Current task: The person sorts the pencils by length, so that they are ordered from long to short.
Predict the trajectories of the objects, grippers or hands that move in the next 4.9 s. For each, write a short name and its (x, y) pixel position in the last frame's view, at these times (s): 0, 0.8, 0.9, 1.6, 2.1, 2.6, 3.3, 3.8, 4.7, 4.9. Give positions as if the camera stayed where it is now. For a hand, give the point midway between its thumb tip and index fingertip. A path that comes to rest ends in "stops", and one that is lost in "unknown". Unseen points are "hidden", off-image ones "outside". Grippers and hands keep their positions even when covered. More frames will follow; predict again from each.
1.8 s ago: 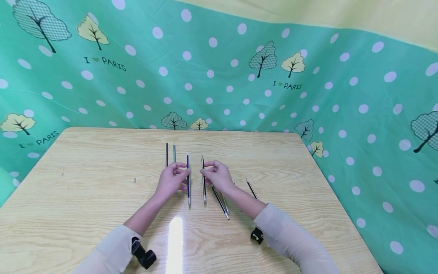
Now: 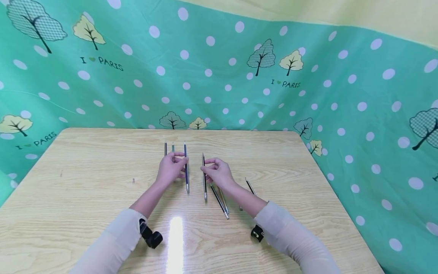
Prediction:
black striped pencil: (205, 177) (205, 177) (205, 176) (205, 176) (206, 176) (207, 176) (208, 175) (209, 172) (209, 165) (209, 163)
right hand: (199, 166) (200, 165) (200, 165) (200, 164) (201, 164) (201, 164) (203, 163) (204, 160) (205, 152) (204, 151)

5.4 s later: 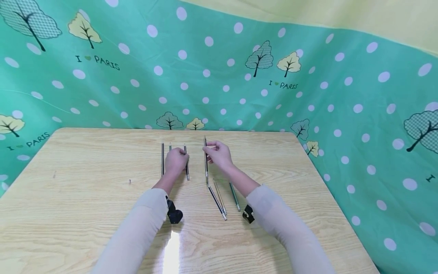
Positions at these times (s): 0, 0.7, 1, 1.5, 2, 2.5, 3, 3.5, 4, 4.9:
right hand: (201, 146) (199, 144) (198, 145) (197, 144) (195, 147) (195, 149) (193, 151) stops

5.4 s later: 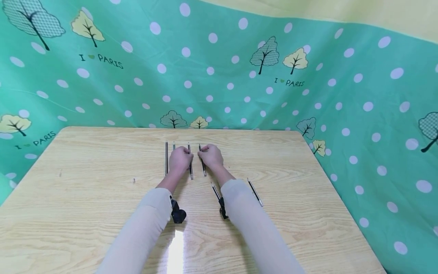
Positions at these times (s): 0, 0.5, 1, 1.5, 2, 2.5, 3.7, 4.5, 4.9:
left hand: (187, 154) (187, 154) (187, 155) (187, 153) (190, 152) (190, 154) (197, 171) (202, 186) (205, 190)
right hand: (197, 151) (197, 152) (199, 151) (202, 151) (206, 152) (211, 152) (215, 165) (217, 177) (217, 180)

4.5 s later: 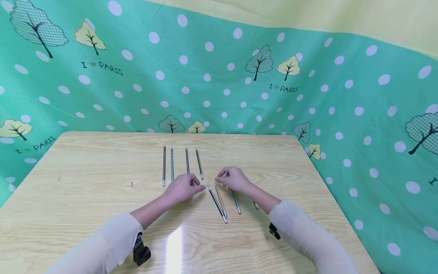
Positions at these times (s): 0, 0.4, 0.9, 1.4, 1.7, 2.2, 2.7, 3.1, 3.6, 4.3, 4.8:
dark navy pencil: (218, 205) (218, 205) (218, 205) (217, 205) (211, 206) (205, 204) (200, 202) (198, 201) (193, 195) (191, 192) (193, 190)
yellow pencil: (221, 200) (221, 200) (221, 200) (221, 200) (221, 200) (219, 200) (221, 197) (223, 196) (221, 193) (218, 191) (216, 190)
left hand: (199, 188) (202, 193) (206, 194) (209, 195) (206, 194) (204, 194) (202, 194) (202, 191) (197, 185) (194, 180) (194, 176)
right hand: (214, 179) (213, 183) (213, 187) (214, 190) (214, 191) (211, 191) (211, 191) (212, 191) (211, 186) (208, 180) (207, 176)

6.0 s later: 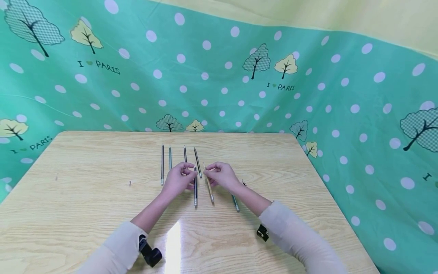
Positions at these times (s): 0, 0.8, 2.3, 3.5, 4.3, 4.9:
dark navy pencil: (196, 186) (196, 185) (202, 177) (208, 162) (207, 162) (211, 162)
yellow pencil: (209, 185) (206, 184) (213, 181) (218, 178) (219, 177) (221, 176)
left hand: (193, 170) (192, 169) (198, 161) (204, 149) stops
right hand: (202, 172) (200, 172) (206, 167) (212, 163) (213, 162) (216, 162)

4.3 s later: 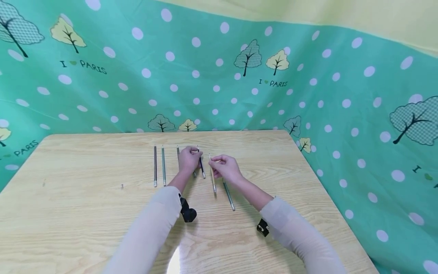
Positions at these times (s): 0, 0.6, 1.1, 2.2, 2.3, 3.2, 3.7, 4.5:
yellow pencil: (213, 177) (215, 176) (217, 174) (219, 165) (218, 164) (215, 160) (212, 160) (211, 160)
left hand: (197, 151) (199, 149) (199, 150) (201, 156) (201, 157) stops
right hand: (207, 162) (209, 161) (212, 160) (215, 151) (214, 150) (210, 149) (207, 150) (205, 151)

